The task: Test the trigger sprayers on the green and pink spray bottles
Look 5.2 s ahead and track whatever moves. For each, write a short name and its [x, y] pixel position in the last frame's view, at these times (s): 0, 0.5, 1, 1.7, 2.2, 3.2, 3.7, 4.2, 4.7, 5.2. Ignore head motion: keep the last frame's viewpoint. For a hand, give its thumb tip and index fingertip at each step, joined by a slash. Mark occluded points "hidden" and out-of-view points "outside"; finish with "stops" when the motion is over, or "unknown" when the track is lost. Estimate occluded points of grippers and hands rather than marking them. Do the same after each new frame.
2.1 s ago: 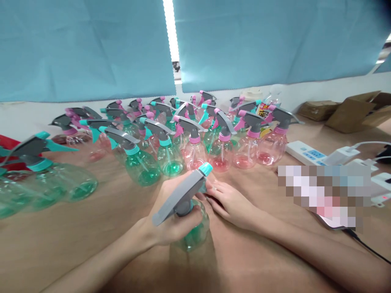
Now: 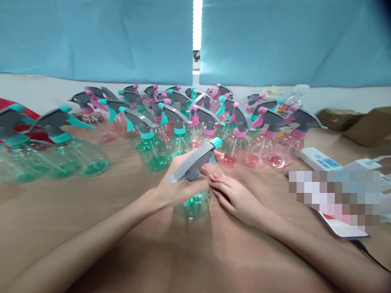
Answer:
green spray bottle with grey and teal trigger: [194, 188] [193, 189] [193, 188] [194, 188] [194, 188] [193, 189] [191, 187] [142, 193] [95, 170] [111, 155]
right hand: [217, 193]/[207, 186] [217, 192]/[207, 185] [217, 192]/[207, 186] [217, 192]/[208, 186] [217, 192]/[207, 186] [215, 197]/[206, 185] [193, 221]/[195, 176] [138, 227]/[151, 183] [128, 168]/[142, 164] [143, 157]/[158, 137]

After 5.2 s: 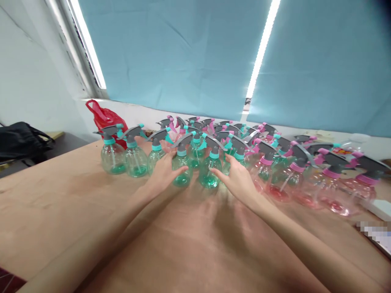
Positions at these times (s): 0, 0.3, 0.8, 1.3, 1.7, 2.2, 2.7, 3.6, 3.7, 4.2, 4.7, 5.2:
green spray bottle with grey and teal trigger: [213, 162] [213, 162] [213, 162] [210, 164] [212, 175] [238, 198] [257, 200] [262, 193] stops
left hand: [187, 166]/[178, 152] [188, 164]/[179, 149] [182, 166]/[176, 151] [191, 161]/[181, 150] [184, 165]/[177, 149] [255, 186]/[242, 161] [273, 184]/[279, 172] [271, 180]/[278, 179] [272, 179]/[277, 180] [270, 181]/[278, 174] [269, 181]/[273, 182] [270, 182]/[279, 174]
right hand: [213, 168]/[223, 155] [208, 166]/[217, 152] [205, 167]/[215, 154] [202, 170]/[213, 158] [201, 187]/[214, 169] [221, 215]/[235, 194] [258, 230]/[259, 189] [266, 222]/[257, 201] stops

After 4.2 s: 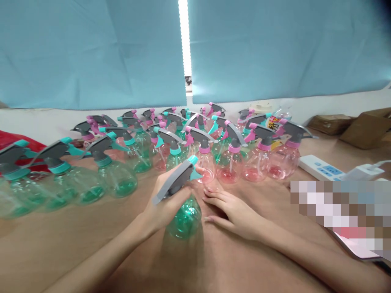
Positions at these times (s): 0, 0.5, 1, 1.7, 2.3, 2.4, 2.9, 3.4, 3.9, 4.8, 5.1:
left hand: [191, 187]/[201, 175] [190, 187]/[193, 188] [191, 188]/[202, 174] [191, 187]/[196, 187] [191, 185]/[200, 176] [191, 184]/[198, 173] [191, 186]/[198, 177] [191, 187]/[203, 175] [191, 188]/[205, 174] [191, 190]/[201, 170] [191, 189]/[197, 178]

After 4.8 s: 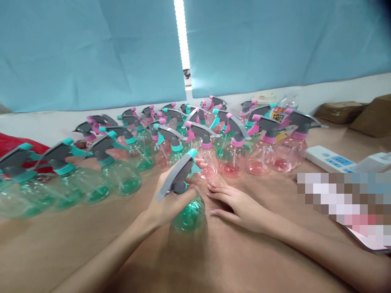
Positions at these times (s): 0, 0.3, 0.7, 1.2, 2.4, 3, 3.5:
left hand: [194, 186]/[204, 166] [194, 186]/[199, 174] [194, 185]/[199, 179] [196, 186]/[203, 173] [196, 183]/[198, 172] [195, 182]/[195, 182] [195, 186]/[202, 169]

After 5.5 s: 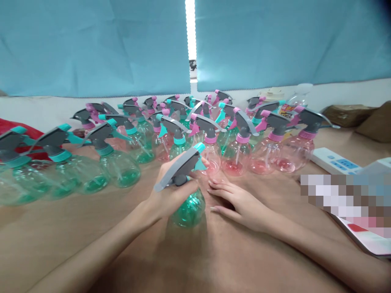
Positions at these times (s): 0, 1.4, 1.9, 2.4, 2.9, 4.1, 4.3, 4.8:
green spray bottle with grey and teal trigger: hidden [167, 193] [145, 169] [147, 160] [149, 158] [146, 155] stops
green spray bottle with grey and teal trigger: [180, 146] [180, 146] [180, 146] [179, 151] [178, 158] [195, 209] [189, 206] [182, 207]
right hand: [214, 212]/[207, 191] [209, 187]/[206, 183] [182, 163]/[191, 143] [169, 159]/[183, 142] [164, 166]/[183, 153] [190, 251]/[200, 198] [216, 226]/[213, 199] [223, 221]/[218, 196]

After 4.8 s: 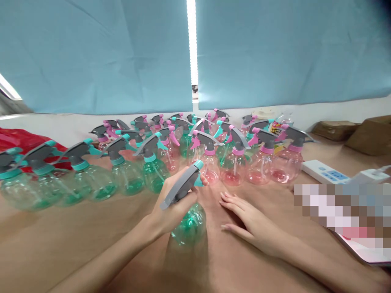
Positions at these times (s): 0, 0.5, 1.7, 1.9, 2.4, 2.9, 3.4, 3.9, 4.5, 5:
green spray bottle with grey and teal trigger: [186, 209] [186, 207] [194, 203] stops
left hand: [197, 192]/[203, 186] [200, 193]/[208, 181] [207, 193]/[217, 172] [208, 191]/[217, 172] [206, 191]/[216, 176] [204, 191]/[206, 189] [207, 193]/[217, 170] [205, 193]/[216, 171] [206, 193]/[217, 173] [205, 191]/[214, 176]

